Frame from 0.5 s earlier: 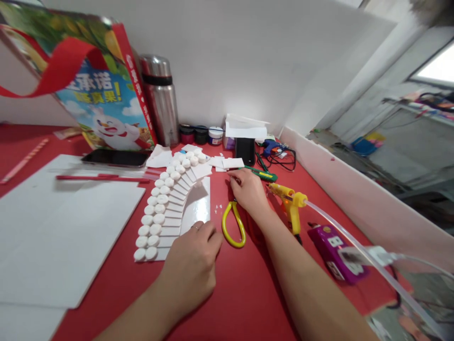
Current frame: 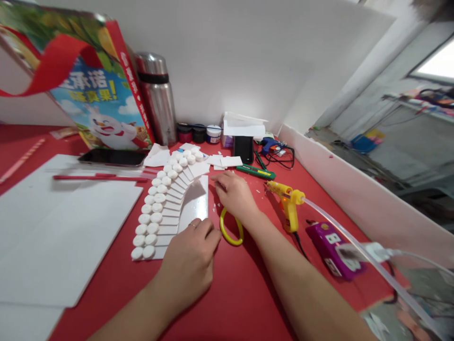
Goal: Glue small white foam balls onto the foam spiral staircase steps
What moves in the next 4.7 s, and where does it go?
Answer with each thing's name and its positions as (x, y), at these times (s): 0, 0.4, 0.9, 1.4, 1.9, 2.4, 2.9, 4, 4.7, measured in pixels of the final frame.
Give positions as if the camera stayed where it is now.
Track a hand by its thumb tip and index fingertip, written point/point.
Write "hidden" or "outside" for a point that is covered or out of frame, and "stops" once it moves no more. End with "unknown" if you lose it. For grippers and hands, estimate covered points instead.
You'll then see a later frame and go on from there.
right hand: (217, 183)/(209, 180) (201, 184)/(198, 181) (199, 186)/(197, 183) (198, 185)/(195, 186) (197, 185)/(194, 187) (196, 185)/(192, 187) (195, 186)/(193, 188) (200, 187)/(202, 178) (200, 188)/(199, 183)

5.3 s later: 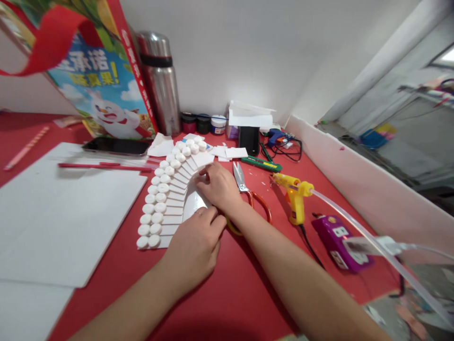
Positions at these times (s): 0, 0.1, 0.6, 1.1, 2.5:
left hand: (214, 232)/(222, 234) (215, 232)/(223, 234) (214, 232)/(222, 234) (214, 232)/(223, 232) (163, 220)/(139, 192)
right hand: (200, 178)/(200, 175) (200, 178)/(199, 175) (200, 177)/(199, 179) (198, 177)/(199, 178) (221, 199)/(217, 205)

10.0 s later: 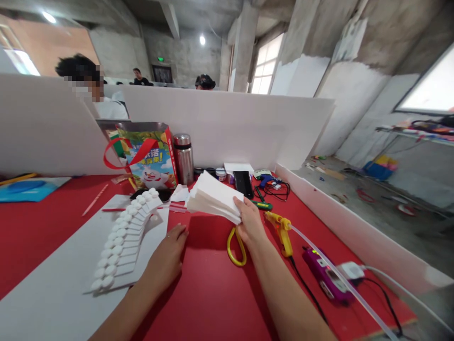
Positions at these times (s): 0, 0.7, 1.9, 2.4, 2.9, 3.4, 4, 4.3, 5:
stack of white paper tissues: (215, 198) (233, 194) (207, 221) (213, 223) stops
left hand: (174, 252)/(189, 230) (225, 227)/(228, 216) unknown
right hand: (233, 197)/(234, 194) (249, 198)/(251, 196) (229, 213)/(229, 207) (231, 212)/(231, 214) (256, 284)/(245, 272) (230, 211)/(225, 201) (236, 209)/(232, 210) (223, 221)/(221, 223) (220, 220)/(217, 221)

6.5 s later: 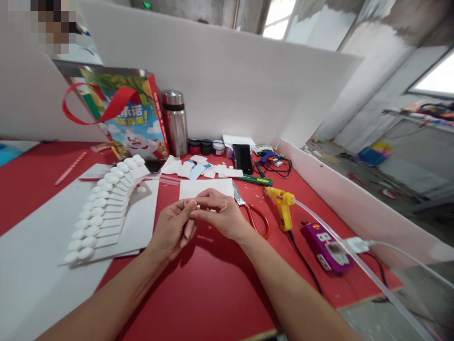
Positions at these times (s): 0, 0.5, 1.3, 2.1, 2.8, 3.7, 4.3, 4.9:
single white paper tissue: hidden hidden (208, 192) (217, 185) (245, 183) (213, 195) (210, 194) (212, 205)
left hand: (199, 199)/(197, 212) (197, 197)/(199, 216) (196, 201)/(182, 179) (200, 207)/(193, 185) (197, 203)/(202, 200) (197, 195)/(196, 189) (190, 193)/(187, 178) (180, 193)/(183, 197)
right hand: (191, 213)/(187, 204) (197, 206)/(189, 211) (332, 172)/(302, 179) (236, 179)/(235, 180) (252, 168)/(245, 165) (228, 183)/(225, 183) (233, 190)/(228, 180) (240, 187)/(237, 190)

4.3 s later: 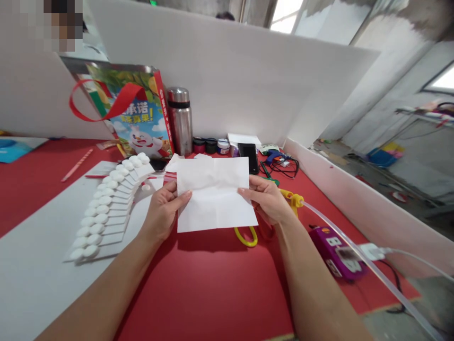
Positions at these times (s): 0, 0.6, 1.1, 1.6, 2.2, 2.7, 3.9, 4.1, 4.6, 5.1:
single white paper tissue: (215, 194) (217, 206) (216, 201) (212, 201) (216, 201) (220, 207) (200, 198) stops
left hand: (195, 193)/(192, 178) (185, 192)/(188, 196) (203, 201)/(198, 183) (204, 200)/(204, 189) (204, 201)/(206, 196) (206, 212)/(208, 208) (209, 204)/(210, 197) stops
right hand: (239, 191)/(234, 180) (247, 187)/(243, 191) (239, 190)/(237, 177) (236, 189)/(236, 188) (236, 202)/(233, 191) (247, 201)/(244, 200) (246, 183)/(239, 180) (241, 185)/(234, 186) (236, 190)/(241, 194) (235, 187)/(233, 189)

